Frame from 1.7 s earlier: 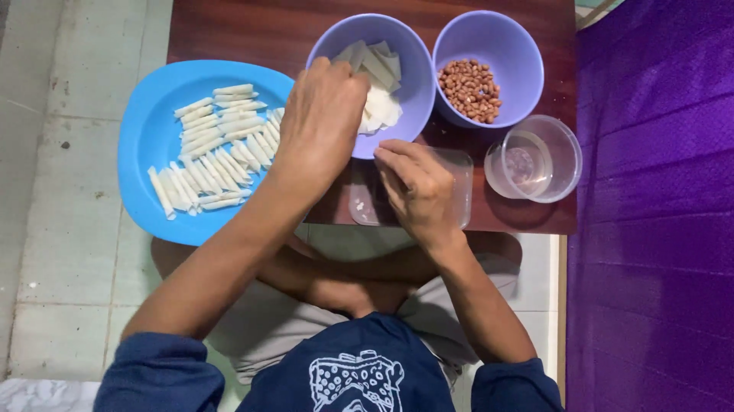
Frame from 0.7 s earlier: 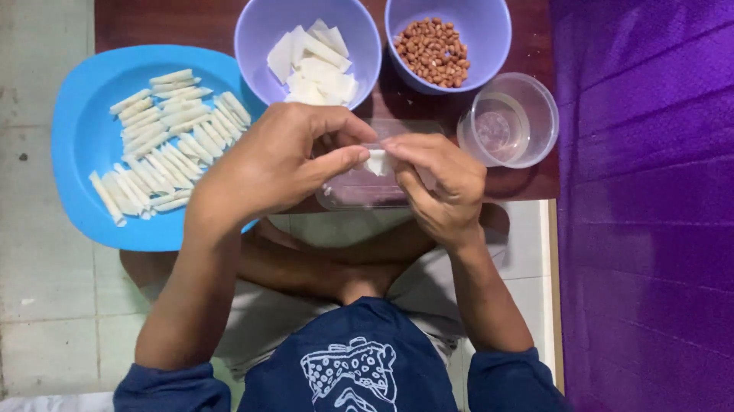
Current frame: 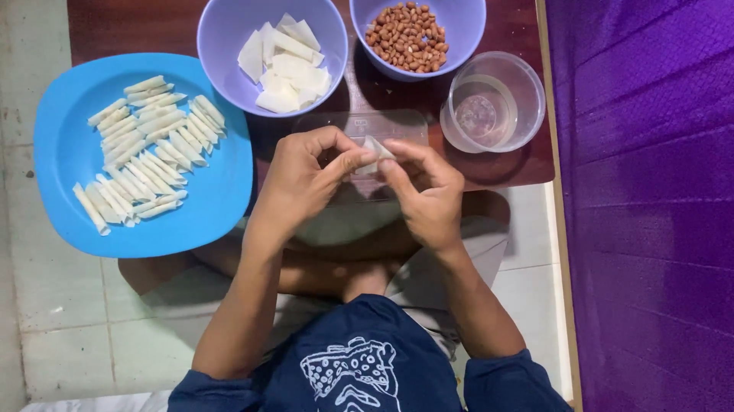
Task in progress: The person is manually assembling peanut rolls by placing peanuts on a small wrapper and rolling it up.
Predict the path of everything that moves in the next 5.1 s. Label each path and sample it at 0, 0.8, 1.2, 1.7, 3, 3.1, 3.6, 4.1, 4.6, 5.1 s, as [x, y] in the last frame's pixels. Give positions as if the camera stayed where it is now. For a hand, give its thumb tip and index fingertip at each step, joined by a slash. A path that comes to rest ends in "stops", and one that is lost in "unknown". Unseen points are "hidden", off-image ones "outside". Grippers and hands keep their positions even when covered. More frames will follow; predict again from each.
small white wrapper: [374, 153] [373, 131] [370, 144] [372, 133] [371, 154] [368, 152] [373, 150] [369, 149] [371, 142] [367, 140]
left hand: [372, 156]/[361, 167] [382, 154]/[370, 138] [362, 136]/[362, 153] [363, 130]/[368, 142] [361, 151]/[370, 137] [354, 137]/[365, 124] [364, 144]/[370, 132] [362, 142]/[367, 131] [358, 152]/[364, 121] [355, 141]/[366, 127]
right hand: [381, 163]/[385, 141] [389, 134]/[387, 125] [386, 134]/[390, 116] [389, 132]/[398, 109] [383, 149]/[398, 111] [382, 150]/[394, 114] [385, 140]/[400, 104] [376, 145]/[394, 108] [401, 124]/[400, 102] [381, 142]/[395, 106]

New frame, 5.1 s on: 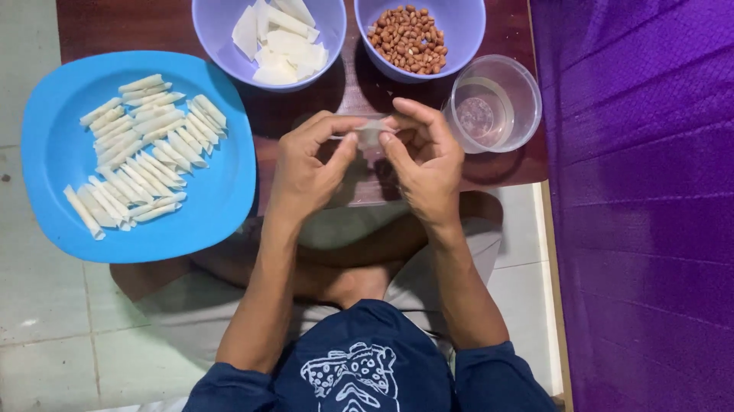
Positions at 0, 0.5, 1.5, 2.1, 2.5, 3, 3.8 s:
small white wrapper: [369, 134] [364, 152] [361, 152] [361, 159] stops
left hand: [358, 135]/[369, 121] [341, 164]/[353, 143] [358, 156]/[353, 153] [358, 115]/[370, 85] [365, 75]/[366, 55] [364, 84]/[368, 61] [363, 87]/[366, 62]
right hand: [383, 136]/[397, 99] [381, 158]/[383, 128] [373, 158]/[369, 139] [398, 101]/[390, 100] [378, 70]/[370, 30] [445, 18]/[433, 2] [412, 37]/[408, 23]

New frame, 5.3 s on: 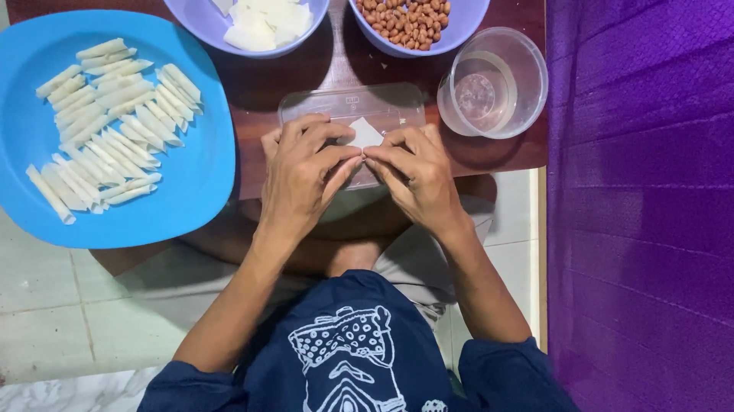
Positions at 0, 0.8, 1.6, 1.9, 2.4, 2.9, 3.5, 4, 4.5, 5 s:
left hand: [362, 155]/[357, 156] [362, 155]/[357, 156] [361, 153]/[357, 154] [348, 144]/[351, 142] [356, 150]/[356, 148] [357, 151]/[354, 151] [357, 150]/[354, 151] [356, 156]/[350, 160] [355, 154]/[351, 153] [356, 152]/[350, 151]

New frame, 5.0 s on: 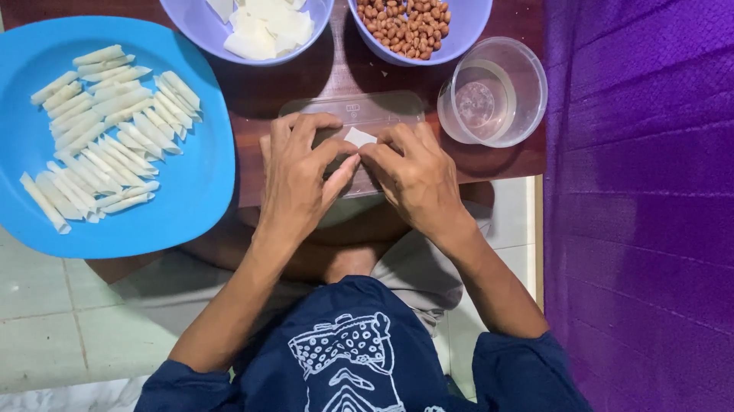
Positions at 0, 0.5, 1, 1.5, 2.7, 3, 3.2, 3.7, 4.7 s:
small white wrapper: [359, 137] [358, 137] [359, 137] [349, 145] [365, 156] [366, 160] [362, 170] [369, 164] [410, 176]
left hand: [359, 155]/[353, 154] [358, 151]/[352, 155] [356, 149]/[353, 151] [331, 132]/[338, 122] [375, 172]/[365, 167] [376, 175]/[362, 169] [375, 193]/[353, 181] [383, 179]/[371, 170] [412, 185]/[412, 188]
right hand: [364, 153]/[364, 153] [363, 146]/[366, 148] [362, 149]/[362, 150] [361, 146]/[366, 145] [371, 178]/[365, 159] [374, 179]/[366, 166] [377, 182]/[361, 174] [378, 177]/[370, 164] [419, 181]/[415, 173]

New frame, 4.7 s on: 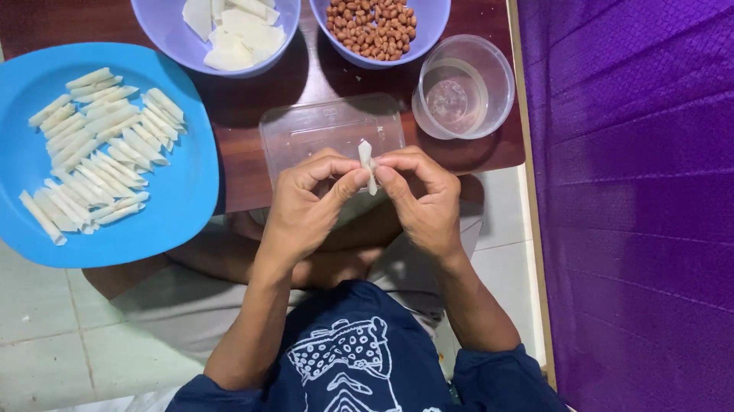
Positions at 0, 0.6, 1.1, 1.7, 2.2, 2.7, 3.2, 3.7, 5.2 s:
small white wrapper: [368, 166] [400, 153] [401, 153] [412, 174] [412, 176] [407, 171] [398, 162] [394, 161] [397, 173]
left hand: [371, 174]/[372, 178] [394, 162]/[399, 164] [395, 160]/[402, 160] [408, 185]/[413, 184] [408, 188]/[413, 186] [406, 182]/[408, 176] [404, 177]/[399, 169] [402, 177]/[397, 171] [412, 187]/[400, 179]
right hand: [377, 170]/[373, 162] [486, 104]/[459, 113] [467, 159]/[463, 163] [415, 174]/[420, 173] [414, 174]/[422, 172] [430, 166]/[423, 158] [411, 181]/[406, 166] [407, 184]/[402, 172] [408, 198]/[405, 182]

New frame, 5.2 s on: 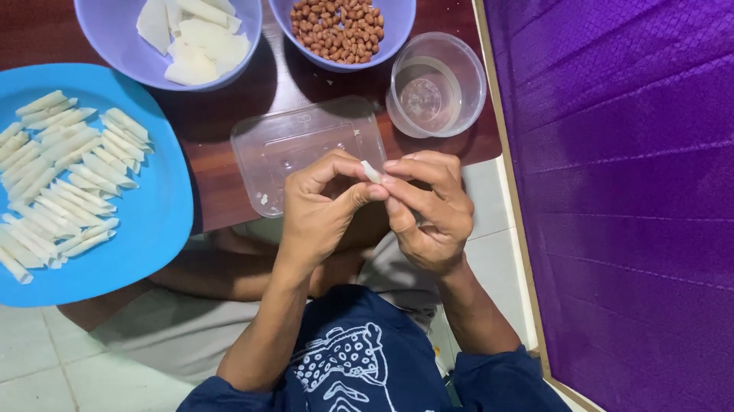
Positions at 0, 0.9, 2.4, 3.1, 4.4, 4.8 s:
small white wrapper: [372, 173] [145, 300] hidden hidden hidden hidden
small white wrapper: hidden hidden hidden hidden [310, 162] [315, 186]
left hand: [388, 186]/[376, 178] [137, 313]/[137, 302] [59, 267]/[54, 244] [163, 83]/[154, 65] [305, 180]/[303, 163] [305, 189]/[307, 178]
right hand: [384, 196]/[380, 181] [170, 292]/[171, 288] [151, 167]/[98, 150] [220, 149]/[201, 131] [325, 159]/[316, 159] [325, 179]/[318, 161]

